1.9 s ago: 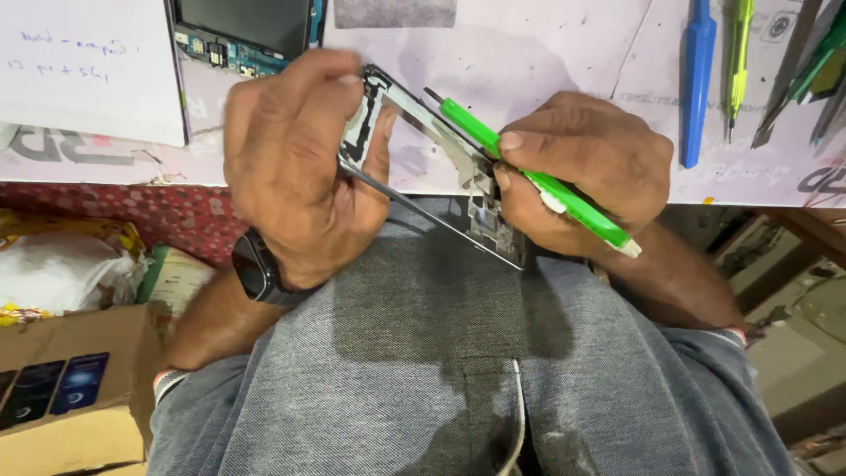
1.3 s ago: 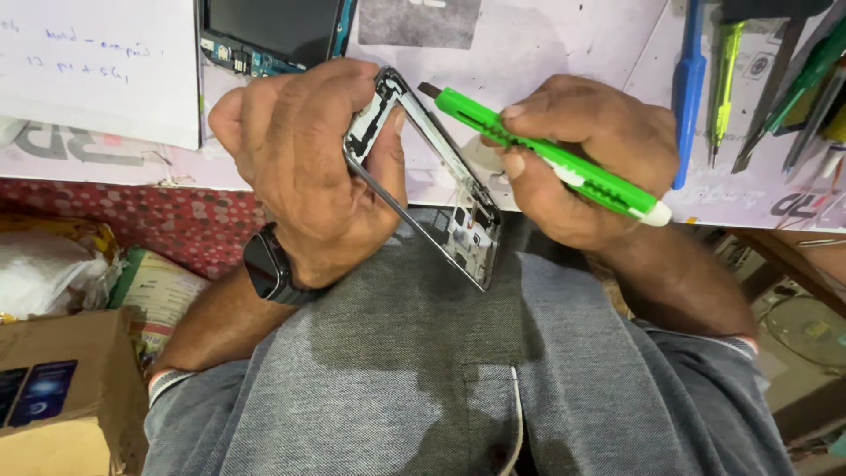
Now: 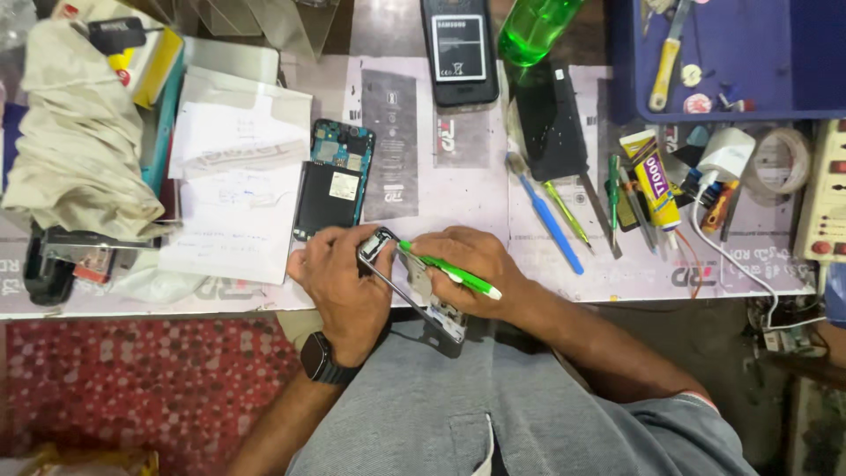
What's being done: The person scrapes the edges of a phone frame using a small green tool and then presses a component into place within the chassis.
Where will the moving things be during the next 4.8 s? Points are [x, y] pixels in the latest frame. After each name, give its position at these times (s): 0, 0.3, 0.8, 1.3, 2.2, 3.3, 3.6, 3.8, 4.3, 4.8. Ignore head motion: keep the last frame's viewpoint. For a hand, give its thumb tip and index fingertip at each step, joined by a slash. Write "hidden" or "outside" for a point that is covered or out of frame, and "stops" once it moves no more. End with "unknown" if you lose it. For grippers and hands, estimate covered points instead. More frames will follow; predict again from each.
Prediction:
silver phone frame: [412, 284] [415, 279] [417, 277] [413, 276] [395, 276] stops
green utility knife: [449, 270] [455, 272] [456, 259] [458, 242] [448, 262] [446, 266] [453, 269] [455, 265] [446, 258] [444, 260]
right hand: [436, 271]/[420, 246] [438, 271]/[423, 250] [438, 263]/[422, 244] [442, 247]/[425, 227] [431, 257]/[433, 245] [428, 262]/[430, 249] [433, 265]/[438, 254] [433, 262]/[437, 251] [427, 255]/[433, 243] [424, 256]/[429, 244]

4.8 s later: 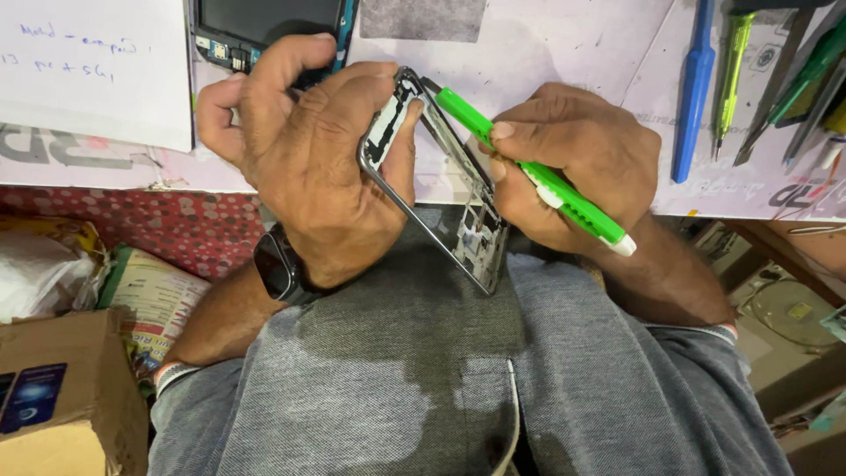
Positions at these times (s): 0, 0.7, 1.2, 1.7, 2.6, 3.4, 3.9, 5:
silver phone frame: [434, 180] [434, 179] [433, 179] [429, 180] [429, 182] [422, 183] [425, 183] [419, 190]
green utility knife: [531, 168] [550, 187] [554, 189] [563, 191] [572, 176] [585, 168] [580, 169] [577, 181]
left hand: [416, 102]/[384, 71] [410, 105]/[384, 73] [412, 105]/[386, 72] [414, 106]/[389, 74] [419, 108]/[390, 83] [408, 106]/[382, 81] [410, 110]/[387, 82] [417, 121]/[388, 86]
right hand: [489, 144]/[512, 130] [506, 156]/[526, 151] [515, 158]/[531, 152] [521, 160]/[539, 155] [527, 167]/[545, 143] [540, 153]/[554, 134] [532, 153]/[550, 134] [526, 158]/[506, 150]

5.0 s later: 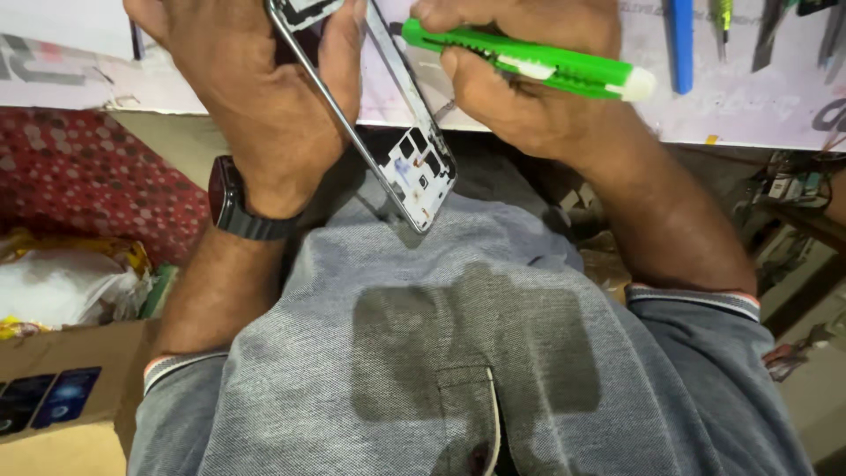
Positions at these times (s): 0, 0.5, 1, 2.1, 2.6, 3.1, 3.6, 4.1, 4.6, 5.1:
silver phone frame: [366, 95] [362, 91] [342, 85] [341, 88] [341, 86] [345, 82] [347, 85] [351, 84] [351, 79] [356, 84]
green utility knife: [524, 57] [538, 38] [521, 55] [517, 37] [522, 51] [512, 48] [521, 46] [534, 47] [524, 45] [534, 69]
left hand: [354, 18]/outside [344, 8]/outside [347, 8]/outside [344, 8]/outside [343, 5]/outside outside outside [356, 0]/outside outside outside
right hand: [467, 41]/[438, 24] [454, 44]/[445, 30] [436, 61]/[444, 39] [435, 34]/[447, 6] [432, 49]/[452, 21] [433, 44]/[449, 18] [439, 44]/[457, 18] [448, 47]/[464, 24] [449, 41]/[463, 14] [455, 59]/[473, 42]

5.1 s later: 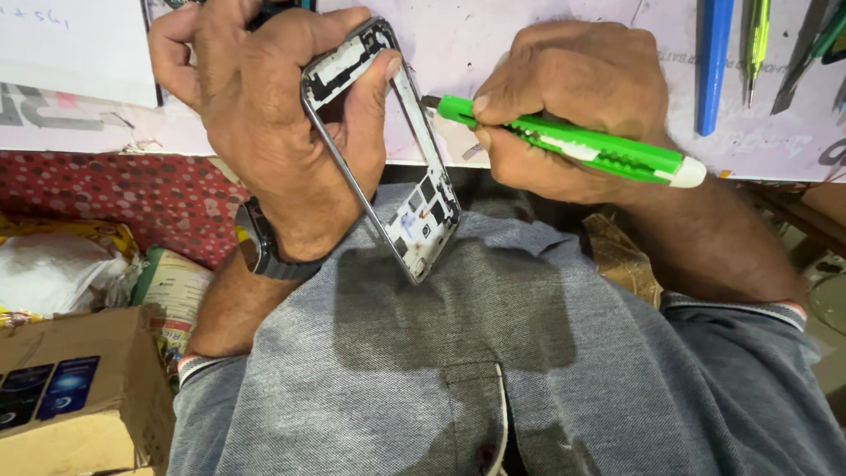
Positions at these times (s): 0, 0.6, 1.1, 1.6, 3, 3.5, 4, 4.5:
silver phone frame: [383, 149] [377, 145] [371, 136] [373, 135] [371, 136] [368, 133] stops
green utility knife: [566, 139] [564, 150] [557, 161] [567, 182] [577, 183] [566, 174] [585, 191] [604, 188]
left hand: [398, 59]/[345, 21] [385, 54]/[331, 18] [377, 38]/[317, 21] [377, 35]/[321, 27] [382, 45]/[315, 37] [376, 42]/[305, 34] [375, 41]/[304, 28] [350, 69]/[279, 20]
right hand: [483, 120]/[504, 110] [477, 135]/[495, 122] [476, 147]/[498, 129] [483, 162]/[502, 147] [485, 166]/[505, 149] [488, 147]/[508, 139] [488, 176]/[505, 161] [497, 177]/[513, 169]

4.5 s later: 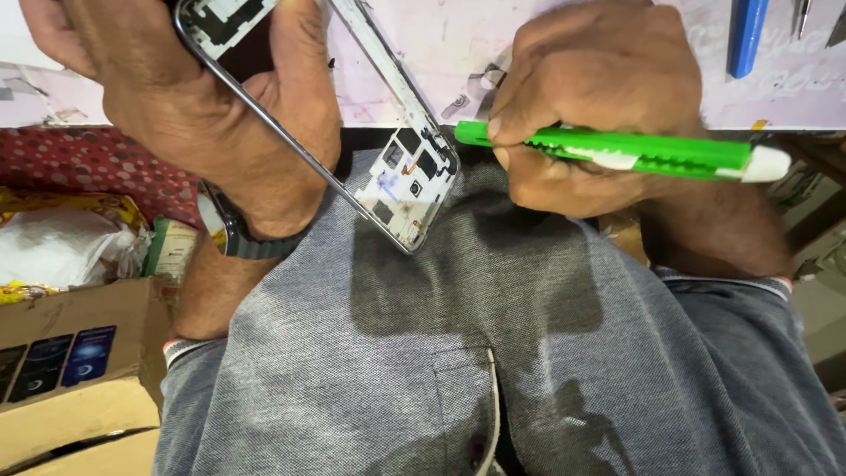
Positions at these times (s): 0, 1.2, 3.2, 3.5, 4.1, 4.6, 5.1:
silver phone frame: [328, 90] [326, 96] [297, 151] [302, 154] [303, 143] [289, 151] [289, 147]
green utility knife: [616, 148] [613, 147] hidden [598, 54] stops
left hand: [305, 18]/outside [305, 5]/outside [296, 23]/[177, 26] [293, 15]/[148, 20] [275, 35]/[104, 2] [254, 27]/outside [251, 2]/[82, 7]
right hand: [486, 141]/[504, 130] [489, 121]/[505, 116] unknown

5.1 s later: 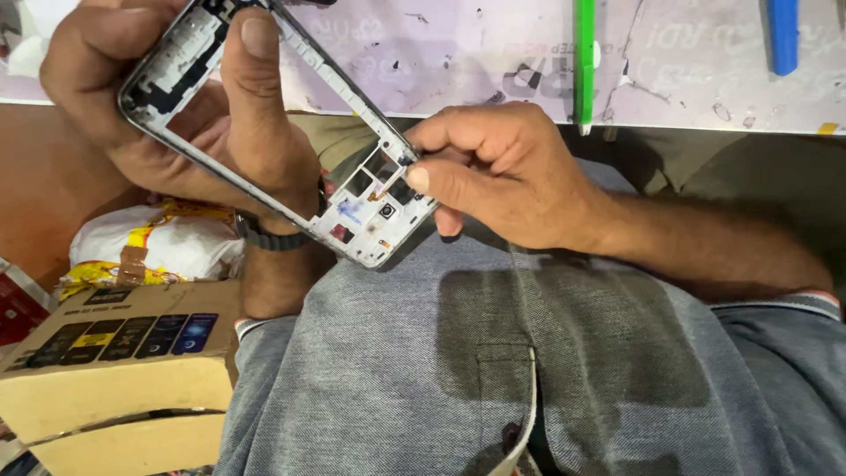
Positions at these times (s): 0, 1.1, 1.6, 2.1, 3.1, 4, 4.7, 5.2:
silver phone frame: [288, 126] [288, 74] [307, 19] [308, 10] [332, 16] [280, 30] [332, 53] [332, 59]
left hand: [256, 17]/[145, 24] [211, 69]/outside [387, 96]/outside [403, 88]/outside [395, 109]/outside [367, 101]/[278, 27] [396, 120]/[323, 42] [391, 117]/[317, 41]
right hand: [419, 176]/[395, 165] [438, 149]/[407, 137] [431, 129]/[417, 109] [426, 143]/[418, 111] [405, 218]/[403, 127] [430, 114]/[415, 91] [441, 94]/[445, 113] [432, 88]/[443, 110]

